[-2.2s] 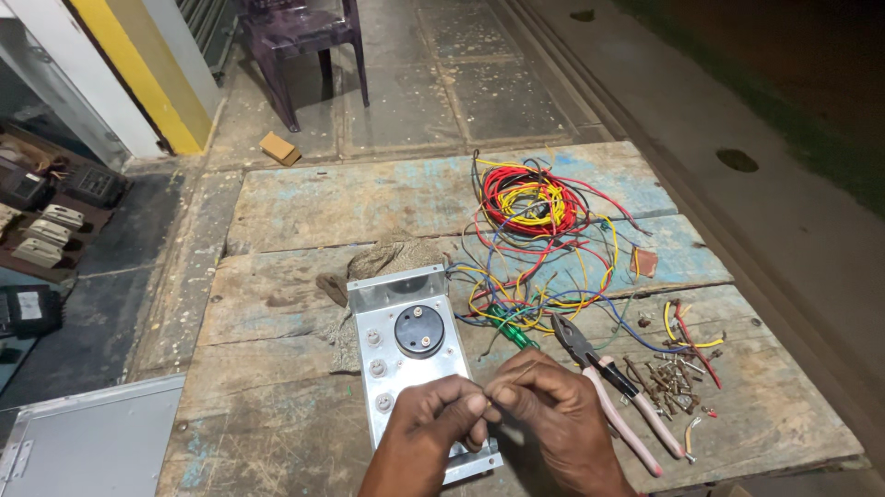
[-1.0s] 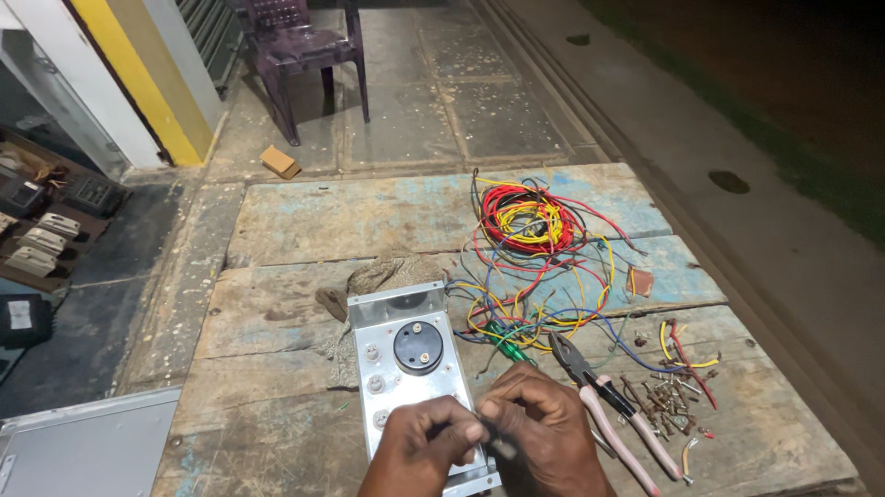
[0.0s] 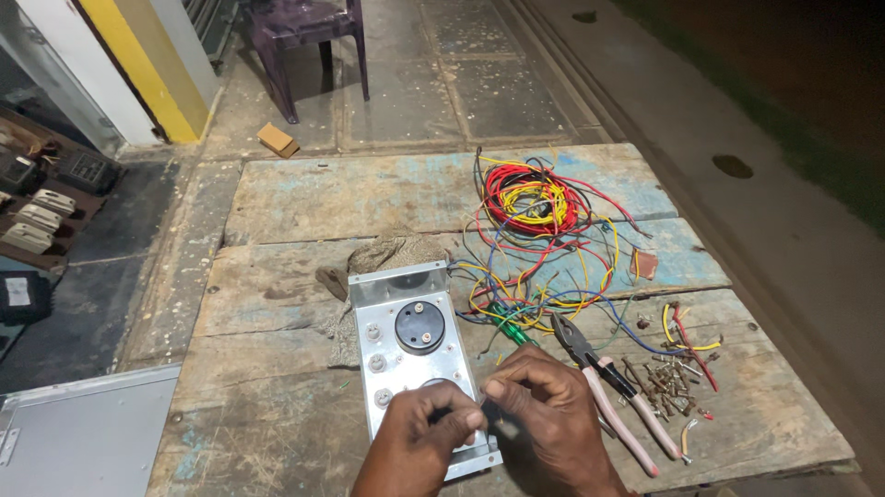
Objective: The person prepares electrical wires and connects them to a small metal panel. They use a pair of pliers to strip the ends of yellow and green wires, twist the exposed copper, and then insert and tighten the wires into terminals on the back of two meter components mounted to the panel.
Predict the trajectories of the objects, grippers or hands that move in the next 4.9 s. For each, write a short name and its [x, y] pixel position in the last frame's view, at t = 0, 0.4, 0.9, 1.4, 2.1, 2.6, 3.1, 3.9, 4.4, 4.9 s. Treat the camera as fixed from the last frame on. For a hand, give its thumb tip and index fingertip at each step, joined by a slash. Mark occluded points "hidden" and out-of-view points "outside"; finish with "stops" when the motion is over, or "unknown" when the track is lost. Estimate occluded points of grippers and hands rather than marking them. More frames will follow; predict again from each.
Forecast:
left hand: [477, 417]/[475, 429] [475, 414]/[480, 427] [481, 412]/[480, 427] [481, 416]/[476, 432] [478, 420]/[475, 430] [475, 419]/[475, 432] [475, 424]/[473, 436] [470, 429]/[459, 437] [469, 434]/[455, 443] [467, 434]/[454, 444]

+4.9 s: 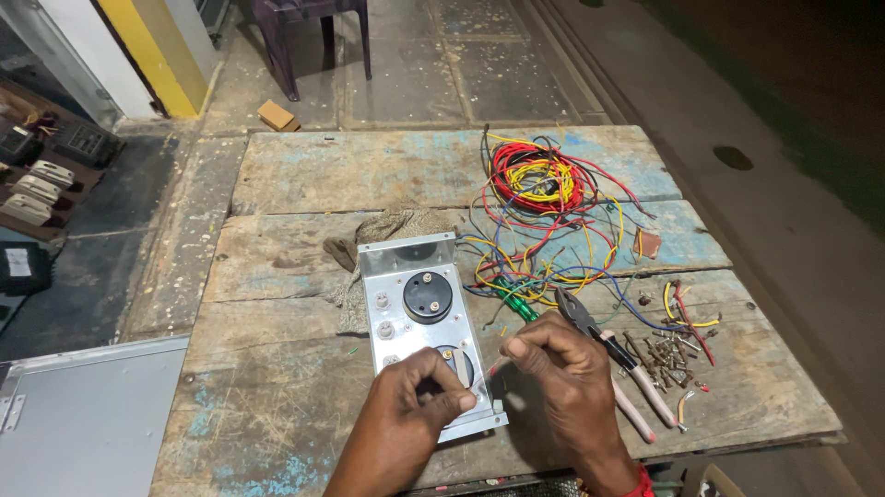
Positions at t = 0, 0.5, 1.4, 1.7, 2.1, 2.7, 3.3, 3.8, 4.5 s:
short yellow wire piece: [487, 377] [486, 376] [476, 383] [478, 384] [470, 385] [392, 393] [378, 362] [384, 362] [386, 360]
left hand: [471, 397]/[459, 406] [470, 398]/[458, 405] [462, 403]/[450, 409] [462, 396]/[462, 403] [463, 403]/[454, 402] [400, 380]/[389, 388] [379, 337]/[376, 354] [390, 333]/[382, 355] [391, 332]/[385, 355]
right hand: [511, 348]/[510, 354] [507, 346]/[507, 353] [504, 346]/[506, 356] [505, 343]/[506, 352] [501, 345]/[503, 354] [469, 313]/[471, 331] [427, 344]/[434, 345] stops

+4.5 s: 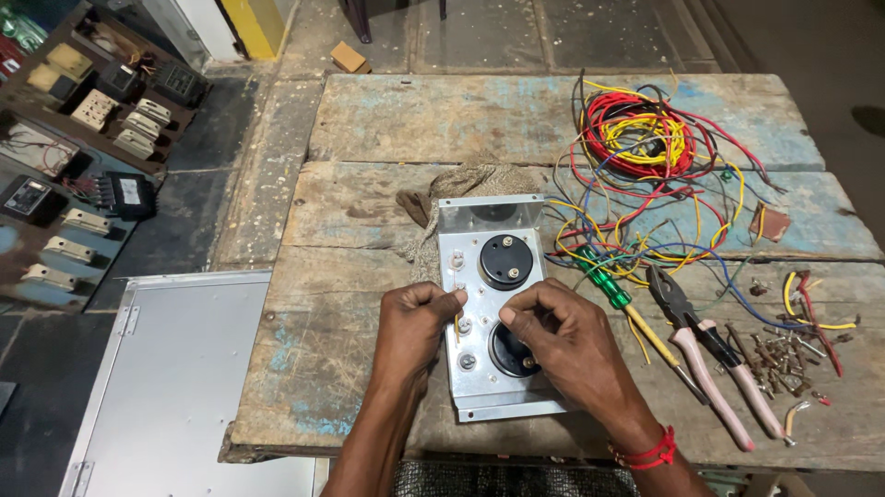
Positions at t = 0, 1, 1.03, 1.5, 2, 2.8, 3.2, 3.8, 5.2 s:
pink-handled pliers: [707, 347] [707, 347] [707, 347] [707, 347] [707, 347] [706, 355] [746, 353] [641, 375] [730, 391]
short yellow wire piece: [458, 322] [486, 321] [489, 321] [513, 312] [527, 319] [606, 318] [596, 300] [581, 287] [624, 398]
left hand: [465, 293]/[457, 316] [466, 290]/[472, 299] [470, 292]/[476, 301] [495, 304]/[505, 296] [510, 301]/[517, 304] [582, 304]/[581, 307] [567, 287]/[569, 290] [551, 268]/[554, 273] [614, 402]/[617, 414]
right hand: [504, 316]/[508, 319] [489, 341]/[495, 299] [488, 338]/[492, 297] [528, 326]/[527, 310] [542, 334]/[546, 318] [686, 350]/[714, 345] [752, 358]/[705, 324] [658, 434]/[656, 334] [775, 410]/[777, 337]

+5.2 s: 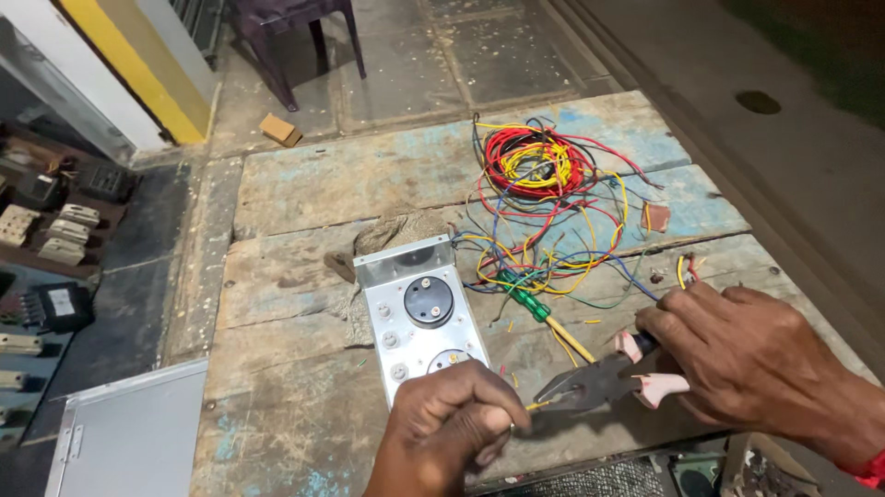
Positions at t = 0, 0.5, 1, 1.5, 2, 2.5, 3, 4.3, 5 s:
pink-handled pliers: [629, 376] [630, 375] [607, 353] [602, 362] [590, 376] [578, 387] [564, 399] [596, 411] [597, 411]
short yellow wire piece: [532, 406] [531, 412] [507, 360] [519, 361] [538, 381] [540, 371] hidden [571, 368] [566, 366]
left hand: [506, 413]/[514, 423] [496, 424]/[505, 434] [501, 383]/[477, 350] [504, 380]/[515, 370] [528, 385]/[548, 383] [526, 382]/[543, 373] [514, 398]/[517, 374] [567, 407]/[548, 362] [508, 375]/[532, 368]
right hand: [670, 383]/[651, 319] [668, 376]/[649, 316] [632, 369]/[637, 321] [633, 383]/[618, 310] [626, 396]/[605, 313] [593, 408]/[584, 347] [579, 449]/[557, 393] [595, 368]/[559, 340] [594, 355]/[563, 346]

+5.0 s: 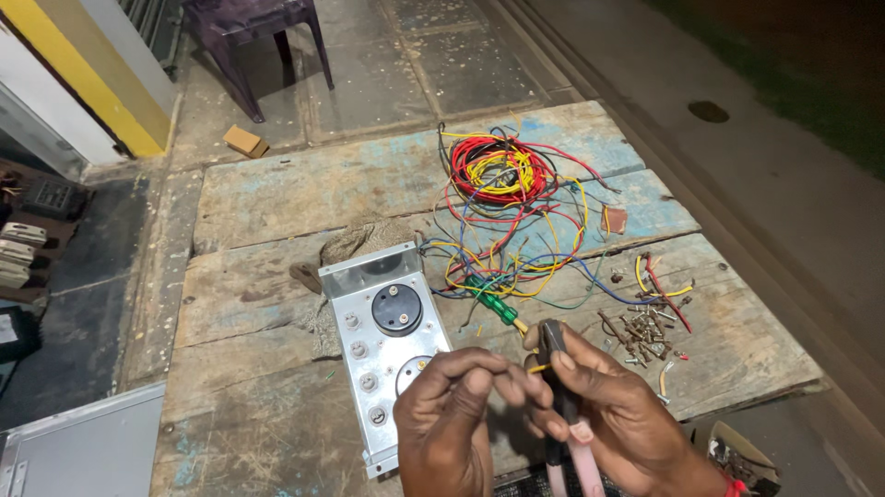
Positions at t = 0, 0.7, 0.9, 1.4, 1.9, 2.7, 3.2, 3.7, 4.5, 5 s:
pink-handled pliers: [567, 411] [564, 418] [563, 420] [571, 411] [551, 433] [561, 443] [569, 472] [623, 485] [590, 490] [605, 493]
short yellow wire piece: [536, 369] [554, 411] [560, 424] [552, 387] hidden hidden [533, 431] [553, 444] [542, 448] [548, 453]
left hand: [480, 379]/[503, 372] [549, 462]/[551, 471] [473, 426]/[495, 377] [508, 410]/[500, 370] [532, 408]/[528, 397] [526, 420]/[526, 409] [516, 436]/[523, 432] [537, 471]/[543, 450] [531, 467]/[530, 454] [534, 466]/[533, 455]
right hand: [562, 357]/[533, 350] [549, 425]/[552, 442] [576, 360]/[574, 416] [587, 327]/[553, 372] [545, 356]/[534, 393] [550, 432]/[530, 422] outside/[550, 460] outside/[605, 475] outside/[577, 492] outside/[590, 472]

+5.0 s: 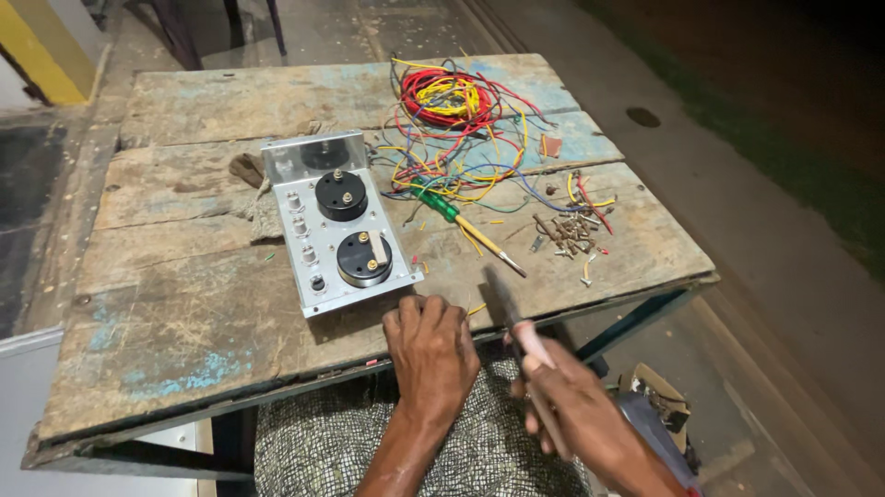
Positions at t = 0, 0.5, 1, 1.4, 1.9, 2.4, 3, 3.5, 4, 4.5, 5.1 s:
pink-handled pliers: [526, 341] [522, 342] [528, 329] [515, 349] [507, 340] [523, 336] [512, 331] [526, 322] [510, 344] [513, 350] [525, 344]
right hand: [527, 360]/[515, 331] [528, 355]/[516, 335] [533, 363]/[516, 327] [518, 367]/[510, 346] [517, 370]/[510, 331] [522, 369]/[512, 330] [518, 366]/[507, 338] [528, 360]/[514, 351] [523, 366]/[516, 379] [521, 372]/[510, 349] [533, 363]/[521, 343]

